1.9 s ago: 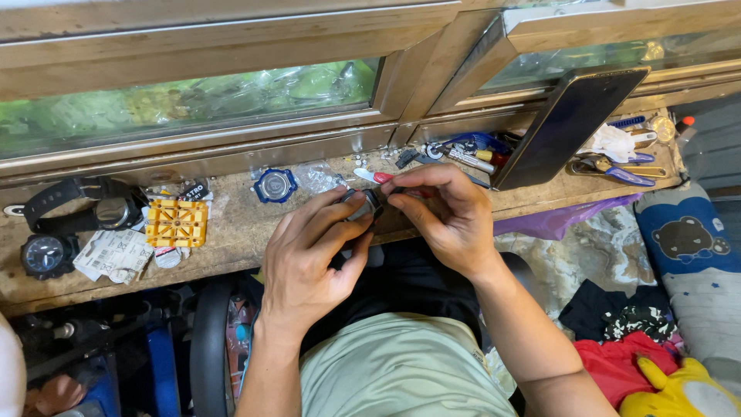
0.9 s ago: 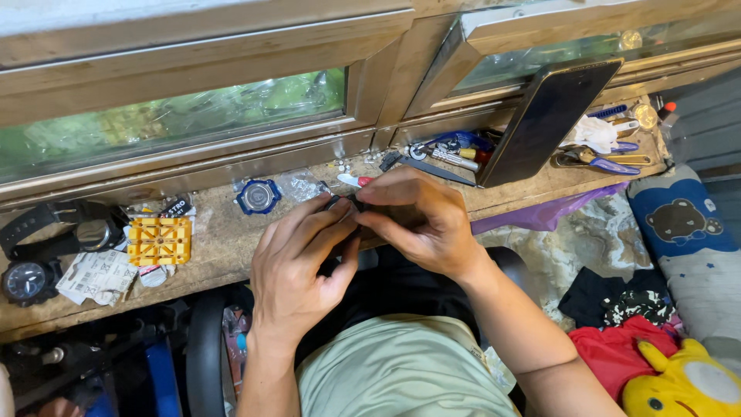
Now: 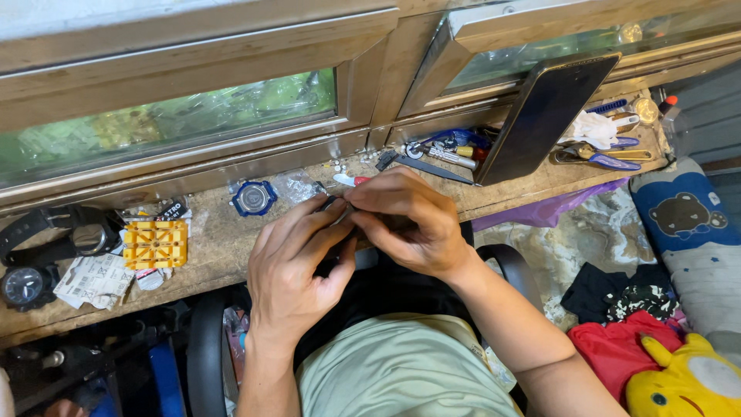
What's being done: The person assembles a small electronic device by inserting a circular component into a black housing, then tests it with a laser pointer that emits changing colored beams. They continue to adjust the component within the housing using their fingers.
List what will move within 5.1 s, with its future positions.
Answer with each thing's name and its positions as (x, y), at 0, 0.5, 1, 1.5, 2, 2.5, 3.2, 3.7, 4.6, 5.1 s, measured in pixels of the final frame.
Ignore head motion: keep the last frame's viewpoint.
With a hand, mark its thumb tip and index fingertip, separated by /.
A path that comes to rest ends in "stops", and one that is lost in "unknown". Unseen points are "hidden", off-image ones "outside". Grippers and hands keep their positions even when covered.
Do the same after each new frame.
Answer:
right hand: (363, 210)/(360, 205) (364, 208)/(358, 200) (360, 212)/(357, 195) (360, 211)/(366, 201) (365, 212)/(369, 207) (362, 215)/(369, 206) (376, 201)/(364, 192) (377, 203)/(367, 194) (360, 226)/(353, 211) (357, 221)/(362, 216)

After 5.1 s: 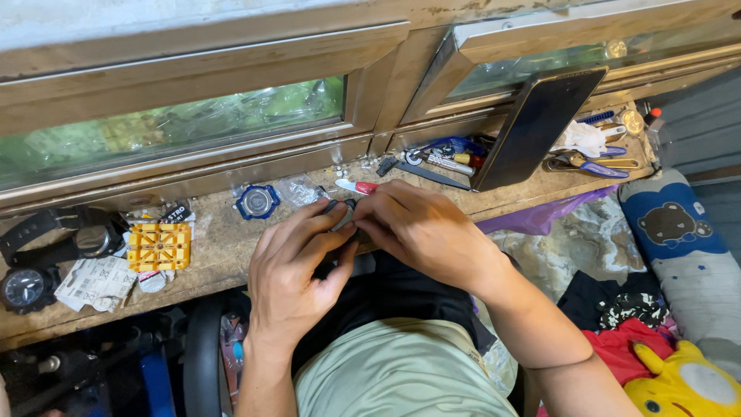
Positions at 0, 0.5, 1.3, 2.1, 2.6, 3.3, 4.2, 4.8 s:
silver watch back cover: (340, 217) (345, 218) (347, 219) (345, 223) (345, 222) (374, 242) (410, 221) (409, 216)
left hand: (351, 241)/(352, 232) (353, 242)/(354, 223) (351, 229)/(343, 203) (354, 234)/(339, 208) (353, 232)/(348, 220) (360, 250)/(370, 257) (356, 247)/(316, 213) (345, 248)/(329, 215)
right hand: (360, 224)/(365, 220) (385, 213)/(385, 206) (388, 208)/(388, 197) (388, 206)/(390, 197) (392, 204)/(393, 198) (379, 265)/(374, 214) (413, 241)/(412, 204) (434, 225)/(423, 188)

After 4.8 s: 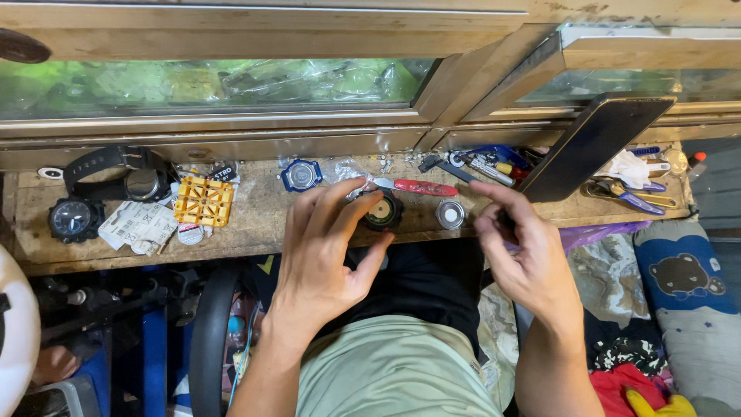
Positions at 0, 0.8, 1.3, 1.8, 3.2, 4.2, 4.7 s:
round yellow watch module with LED: (379, 208) (381, 210) (382, 211) (384, 202) (402, 177) (403, 164) (409, 162)
left hand: (386, 233)/(379, 197) (385, 219)/(381, 209) (391, 224)/(377, 209) (385, 210)/(386, 193) (382, 183)/(391, 150) (388, 186)/(379, 155) (395, 186)/(389, 157)
right hand: (473, 227)/(469, 189) (402, 231)/(402, 187) (399, 241)/(399, 199) (402, 227)/(403, 181) (398, 198)/(413, 163) (398, 179)/(420, 155) (398, 181)/(418, 151)

